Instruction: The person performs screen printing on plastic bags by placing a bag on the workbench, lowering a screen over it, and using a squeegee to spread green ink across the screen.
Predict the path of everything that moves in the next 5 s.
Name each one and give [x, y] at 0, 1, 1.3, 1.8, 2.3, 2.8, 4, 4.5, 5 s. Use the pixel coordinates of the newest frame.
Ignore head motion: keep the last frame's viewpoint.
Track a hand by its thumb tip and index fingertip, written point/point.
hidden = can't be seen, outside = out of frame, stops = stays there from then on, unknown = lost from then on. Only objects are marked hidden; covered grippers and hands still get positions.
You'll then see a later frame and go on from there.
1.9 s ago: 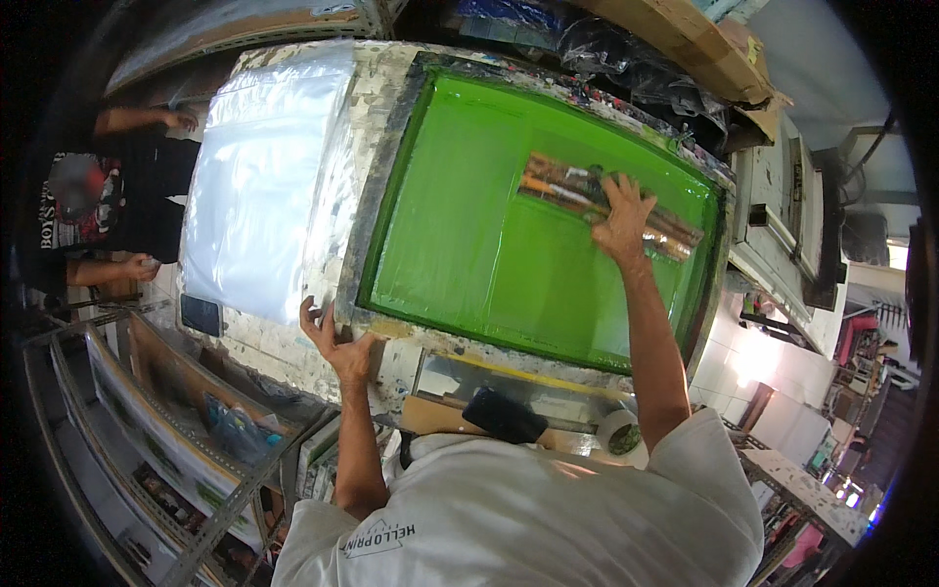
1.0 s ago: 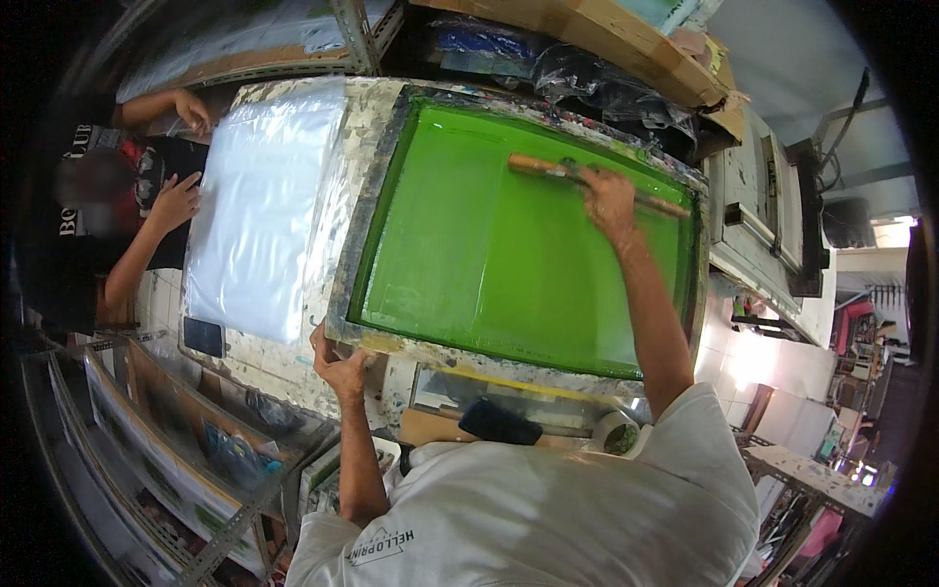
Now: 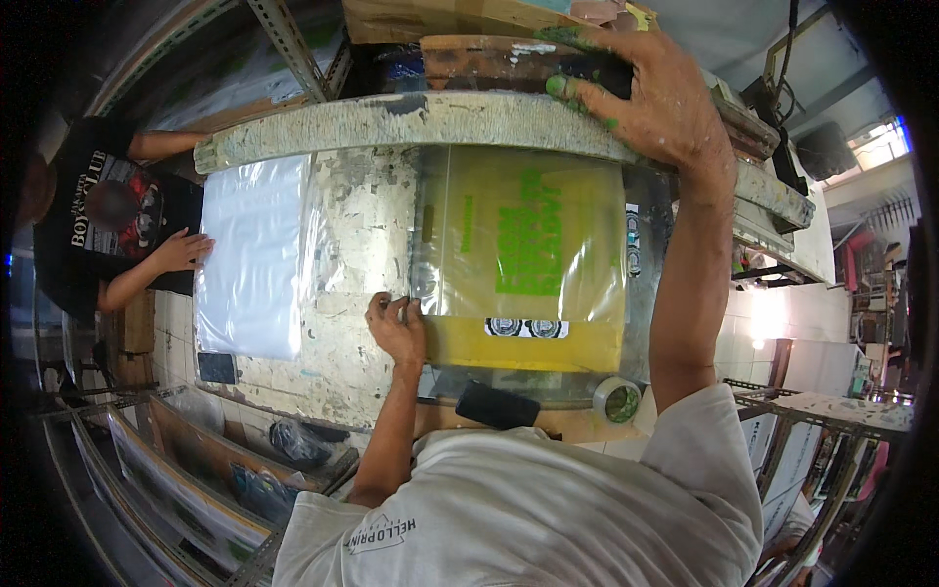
green-inked printing screen frame: [499, 120] [457, 99] [442, 87] [442, 83] [497, 101] [509, 91] [511, 87] [500, 83] [495, 83]
wooden squeegee: [587, 70] [551, 52] [548, 52] [548, 47] [565, 44] [599, 57] hidden hidden hidden
clear plastic bag: [521, 235] [302, 250] [247, 248] [247, 248] [247, 248] hidden hidden hidden hidden
clear plastic bag: hidden hidden hidden [296, 269] [430, 249] [515, 234] [518, 236] stops
left hand: [414, 302]/[400, 298] [216, 343]/[213, 350] [282, 335]/[269, 333] [338, 276]/[329, 263] [484, 287]/[481, 245] [556, 292]/[561, 252] [528, 301]/[534, 249] [516, 300]/[509, 252] [473, 305]/[467, 278]
right hand: [570, 90]/[583, 42] [588, 65]/[599, 23] [586, 61]/[591, 21] [592, 53]/[597, 17] [571, 63]/[576, 33] [565, 54]/[566, 41] [571, 60]/[567, 32] stops

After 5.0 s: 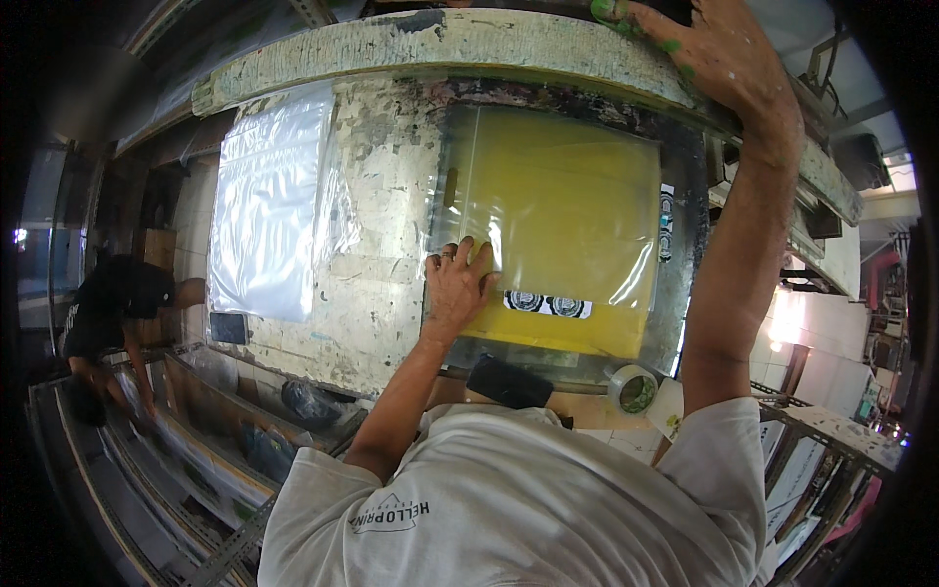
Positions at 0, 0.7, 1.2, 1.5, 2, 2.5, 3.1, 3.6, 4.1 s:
green-inked printing screen frame: [528, 44] [502, 173] [516, 194] [516, 194] [516, 194] [509, 182] [518, 141] [519, 129] [501, 128]
wooden squeegee: hidden [577, 261] [560, 268] [563, 174] [568, 101] [570, 73] stops
clear plastic bag: [546, 213] hidden hidden hidden hidden hidden [529, 259] [515, 280] [328, 235]
left hand: [492, 276]/[488, 248] [329, 271]/[286, 241] [381, 310]/[347, 288] [379, 312]/[344, 294] [373, 315]/[344, 295] [331, 284]/[292, 270] [446, 271]/[422, 258] [425, 236]/[424, 238] [244, 266]/[242, 268]
right hand: [617, 14]/outside [587, 264]/[591, 232] [558, 289]/[558, 251] [574, 200]/[565, 158] [559, 117]/[556, 81] [609, 327]/[603, 275] [683, 251]/[680, 184] [684, 238]/[690, 177] [695, 239]/[700, 183]

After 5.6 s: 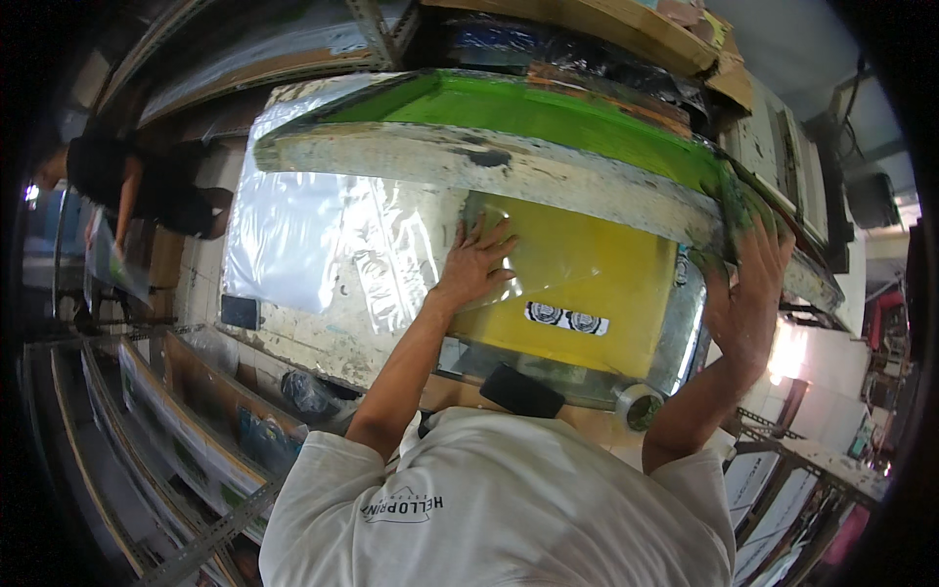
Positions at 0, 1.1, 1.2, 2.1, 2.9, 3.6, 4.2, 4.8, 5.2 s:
green-inked printing screen frame: [550, 139] [567, 148] [568, 147] [562, 139] [541, 207] stops
wooden squeegee: [610, 94] [610, 94] [610, 94] [610, 94] [610, 94] [603, 111] [577, 301] [583, 265] [596, 140]
clear plastic bag: [462, 252] [566, 253] [568, 253] [571, 254] hidden hidden hidden hidden hidden
left hand: [511, 279]/[515, 240] [583, 292]/[600, 251] [574, 293]/[589, 246] [521, 279]/[512, 253] [408, 308]/[356, 273] [419, 314]/[363, 284] [422, 313]/[364, 282] [422, 312]/[350, 279] [416, 317]/[357, 285]
right hand: [712, 258]/[729, 205] [711, 246]/[729, 187] [711, 246]/[730, 187] [715, 250]/[733, 194] [617, 274]/[622, 225] [609, 123]/[600, 96] [599, 312]/[593, 294] [589, 293]/[590, 251] [602, 168]/[604, 129]

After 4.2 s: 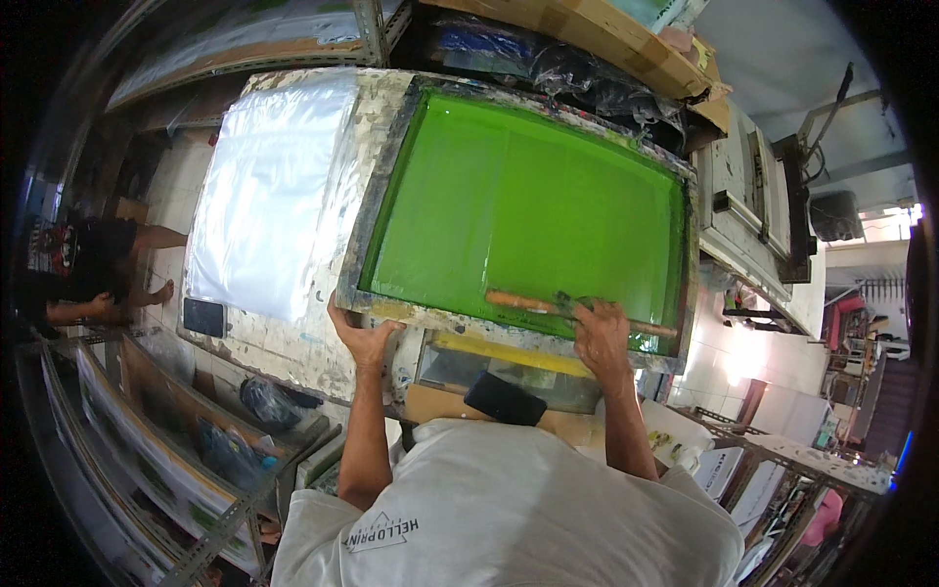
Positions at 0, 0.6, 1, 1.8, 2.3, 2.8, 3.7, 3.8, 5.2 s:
green-inked printing screen frame: [528, 213] [527, 213] [527, 213] [528, 219] [554, 194] [573, 114] [524, 74] [520, 70] [566, 88]
wooden squeegee: [581, 313] [575, 276] [585, 154] [599, 190] [691, 288] [710, 104] [672, 73] [671, 68] [691, 75]
clear plastic bag: hidden hidden hidden hidden hidden [612, 239] [320, 230] [307, 235] [94, 169]
left hand: [403, 321]/[340, 287] [404, 320]/[326, 284] [398, 325]/[334, 291] [396, 320]/[327, 293] [369, 258]/[286, 234] [447, 281]/[432, 270] [208, 285]/[204, 288] [201, 291]/[195, 294] [495, 272]/[496, 226]
right hand: [582, 320]/[576, 303] [567, 301]/[570, 260] [583, 180]/[587, 142] [589, 205]/[581, 187] [610, 312]/[631, 266] [697, 123]/[714, 79] [704, 109]/[711, 66] [704, 108]/[711, 65] [695, 102]/[707, 71]

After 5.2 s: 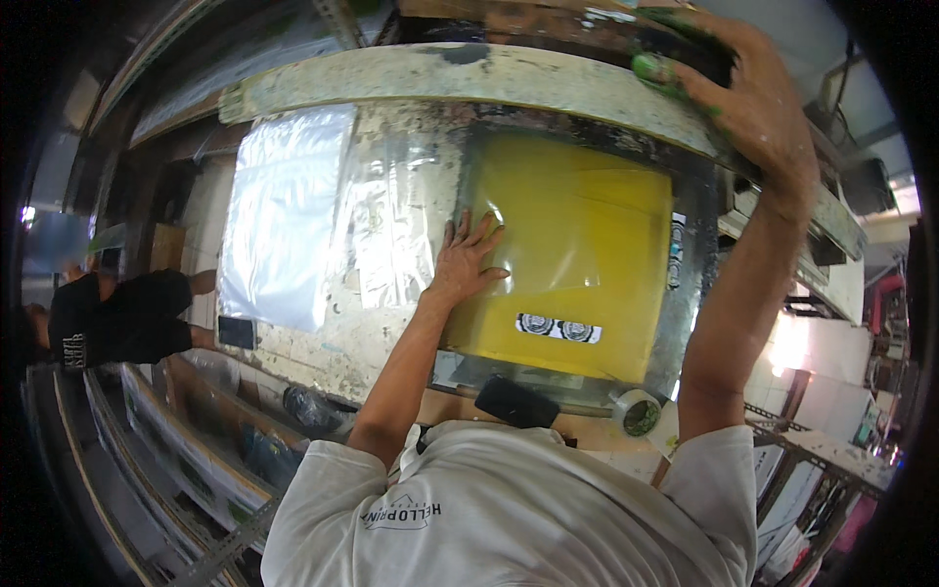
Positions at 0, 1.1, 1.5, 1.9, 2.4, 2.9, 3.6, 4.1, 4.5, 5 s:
green-inked printing screen frame: [546, 81] [570, 74] [569, 73] [568, 71] [548, 102] [536, 213] [537, 223] [537, 223] [540, 204] [553, 140]
wooden squeegee: [638, 40] hidden hidden hidden hidden [578, 309] [585, 166] [589, 122] [600, 106] [600, 106]
clear plastic bag: [477, 227] [563, 232] [561, 232] [562, 232] [563, 243] hidden hidden hidden hidden [558, 251]
left hand: [505, 275]/[503, 229] [584, 303]/[591, 259] [565, 301]/[575, 257] [557, 307]/[571, 255] [519, 275]/[474, 226] [382, 320]/[350, 287] [387, 327]/[356, 304] [384, 324]/[355, 303] [340, 292]/[297, 276] [448, 282]/[423, 265]
right hand: [653, 70]/[669, 31] [654, 65]/[653, 37] [635, 68]/[661, 35] [636, 66]/[658, 38] [661, 125]/[669, 71] [584, 314]/[585, 289] [593, 190]/[588, 150] [582, 138]/[578, 89] [612, 354]/[605, 300] [693, 250]/[696, 190]

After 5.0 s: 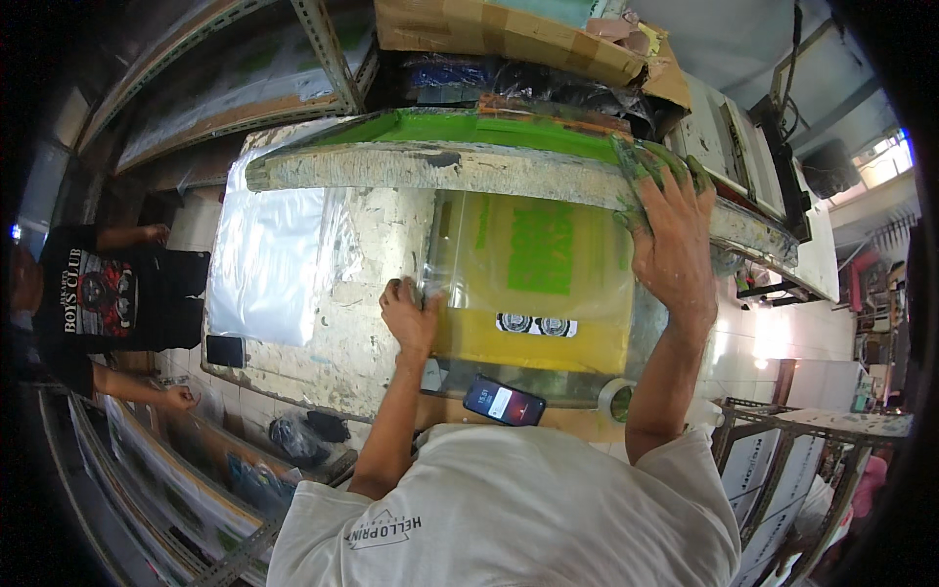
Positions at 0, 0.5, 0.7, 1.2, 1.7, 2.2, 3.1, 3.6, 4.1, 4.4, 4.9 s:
clear plastic bag: [528, 252] [535, 246] [485, 243] [310, 251] [152, 296] [152, 296] hidden hidden hidden hidden hidden
clear plastic bag: hidden hidden hidden hidden [286, 254] [288, 249] [515, 253] [520, 253] stops
left hand: [429, 292]/[405, 277] [424, 265]/[423, 266] [359, 258]/[358, 258] [225, 322]/[214, 331] [312, 309]/[307, 304] [309, 282]/[305, 280] [559, 275]/[560, 235] unknown
right hand: [642, 218]/[636, 167] [645, 198]/[642, 147] [643, 201]/[642, 150] [656, 209]/[654, 160] [659, 208]/[655, 156] [655, 204]/[653, 153] [650, 193]/[645, 136] stops

